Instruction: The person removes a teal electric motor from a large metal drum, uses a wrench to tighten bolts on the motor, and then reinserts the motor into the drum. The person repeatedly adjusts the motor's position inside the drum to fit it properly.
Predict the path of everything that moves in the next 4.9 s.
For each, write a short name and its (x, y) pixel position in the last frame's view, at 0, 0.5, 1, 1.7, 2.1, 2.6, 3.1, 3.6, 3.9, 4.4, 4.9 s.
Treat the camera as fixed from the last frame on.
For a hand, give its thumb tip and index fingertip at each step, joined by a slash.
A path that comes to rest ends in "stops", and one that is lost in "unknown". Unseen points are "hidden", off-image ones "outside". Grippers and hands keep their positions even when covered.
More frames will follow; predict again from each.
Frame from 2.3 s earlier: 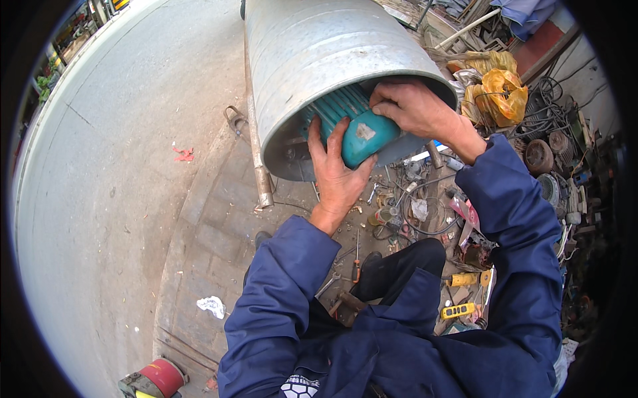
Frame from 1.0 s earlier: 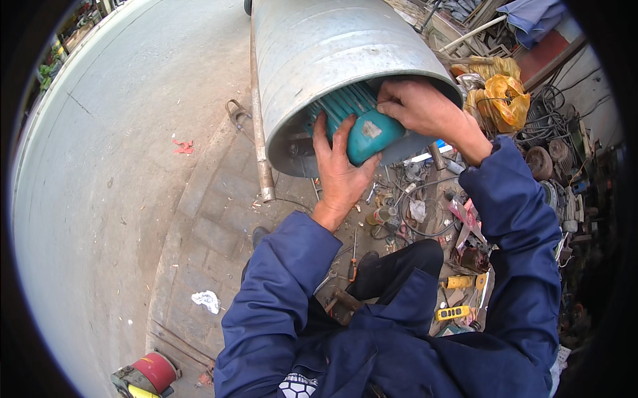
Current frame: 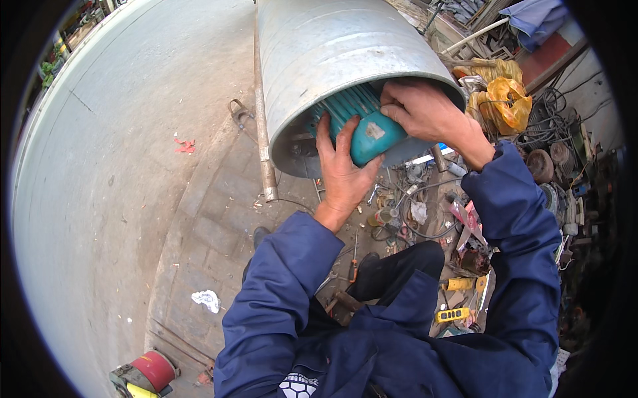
teal motor fan cover: (375, 135) (373, 137) (374, 136) (371, 138) (370, 138) (370, 137) (371, 137) (372, 135) (372, 137) (374, 134) (362, 140)
left hand: (378, 157)/(357, 117) (378, 158)/(356, 117) (378, 157)/(356, 118) (376, 157)/(354, 119) (377, 157)/(353, 119) (377, 157)/(353, 118) (378, 158)/(355, 118) (379, 157)/(357, 118) (378, 157)/(355, 118) (376, 157)/(352, 117) (328, 130)/(306, 122)
right hand: (384, 109)/(388, 102) (382, 111)/(387, 100) (383, 109)/(390, 99) (386, 109)/(391, 98) (382, 110)/(386, 101) (386, 112)/(388, 100) (387, 112)/(390, 105) (387, 108)/(389, 99) (386, 108)/(388, 101) (403, 99)/(402, 101) (384, 107)/(372, 103)

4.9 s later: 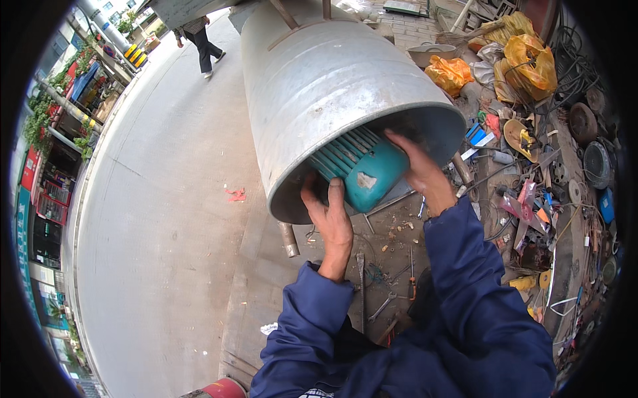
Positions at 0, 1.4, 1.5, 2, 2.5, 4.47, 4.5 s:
teal motor fan cover: (373, 175) (362, 188) (358, 193) (351, 186) (354, 200) (320, 189) (320, 190)
left hand: (331, 179)/(315, 171) (322, 161)/(341, 151) (318, 169)/(336, 157) (304, 182)/(328, 168) (296, 187)/(325, 174) (283, 185)/(308, 168) (281, 187)/(309, 168)
right hand: (387, 132)/(377, 129) (369, 148)/(381, 128) (364, 151)/(376, 132) (344, 192)/(382, 145) (344, 217)/(386, 163) (398, 279)/(397, 279) (396, 280)/(395, 279)

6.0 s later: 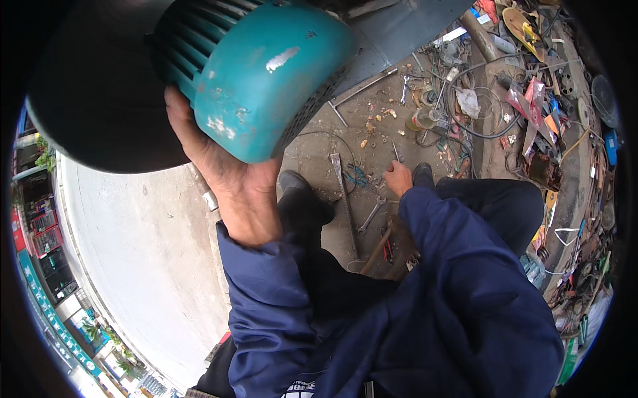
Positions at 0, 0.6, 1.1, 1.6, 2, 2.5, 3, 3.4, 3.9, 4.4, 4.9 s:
teal motor fan cover: (269, 80) (286, 82) (288, 89) (293, 88) (289, 88) (292, 88) (293, 85) (298, 78) (300, 74) (302, 72) (258, 88)
small metal screw: hidden (368, 9) (284, 15) (293, 15) (295, 17) (296, 19) hidden hidden hidden hidden hidden
left hand: (166, 103)/(218, 63) (188, 87)/(235, 48) (194, 92)/(239, 56) (198, 92)/(238, 58) (191, 91)/(235, 55) (199, 93)/(239, 60) (215, 84)/(245, 55) (219, 78)/(251, 50) (224, 72)/(252, 47) (228, 70)/(249, 48) (181, 94)/(233, 53)
right hand: (386, 172)/(391, 170) (389, 14)/(377, 1) (297, 16)/(290, 8) (300, 16)/(296, 9) (312, 14)/(305, 11) (306, 17)/(304, 11) (303, 15)/(312, 16) (302, 9)/(309, 2) outside outside (284, 15)/(285, 7)

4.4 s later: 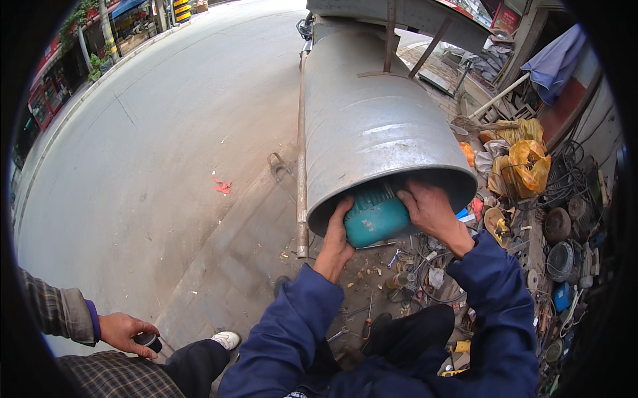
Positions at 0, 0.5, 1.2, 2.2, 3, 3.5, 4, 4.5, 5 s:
teal motor fan cover: (376, 220) (352, 215) (354, 218) (361, 219) (366, 219) stops
left hand: (349, 198)/(357, 193) (327, 191)/(349, 190) (327, 194)/(346, 191) (335, 195)/(349, 191) (337, 192)/(352, 187) (339, 192)/(355, 188) stops
right hand: (401, 193)/(407, 192) (392, 196)/(392, 192) (393, 198)/(395, 191) (397, 199)/(400, 192) stops

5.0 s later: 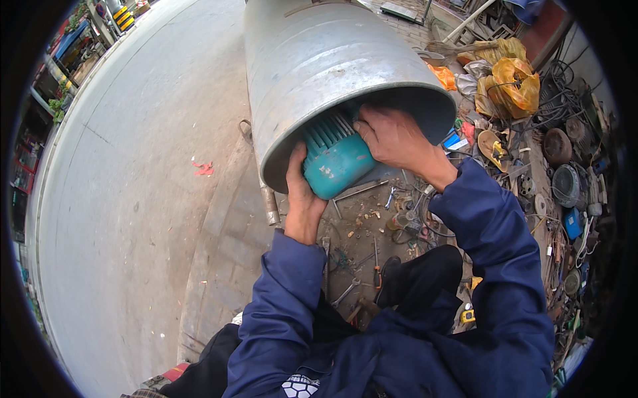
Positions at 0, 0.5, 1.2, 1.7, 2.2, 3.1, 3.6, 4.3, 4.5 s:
left hand: (300, 143)/(317, 134) (301, 143)/(316, 135) (300, 143)/(316, 135) (300, 143)/(316, 134) (297, 142)/(317, 133) (297, 142)/(316, 134) (293, 141)/(316, 134) (285, 138)/(315, 131) (284, 139)/(310, 132)
right hand: (360, 126)/(366, 122) (360, 131)/(365, 124) (365, 129)/(369, 125) (364, 130)/(367, 125) (362, 128)/(363, 122) (360, 128)/(363, 125) (363, 128)/(365, 124) (365, 134)/(373, 126) (369, 139)/(366, 130)

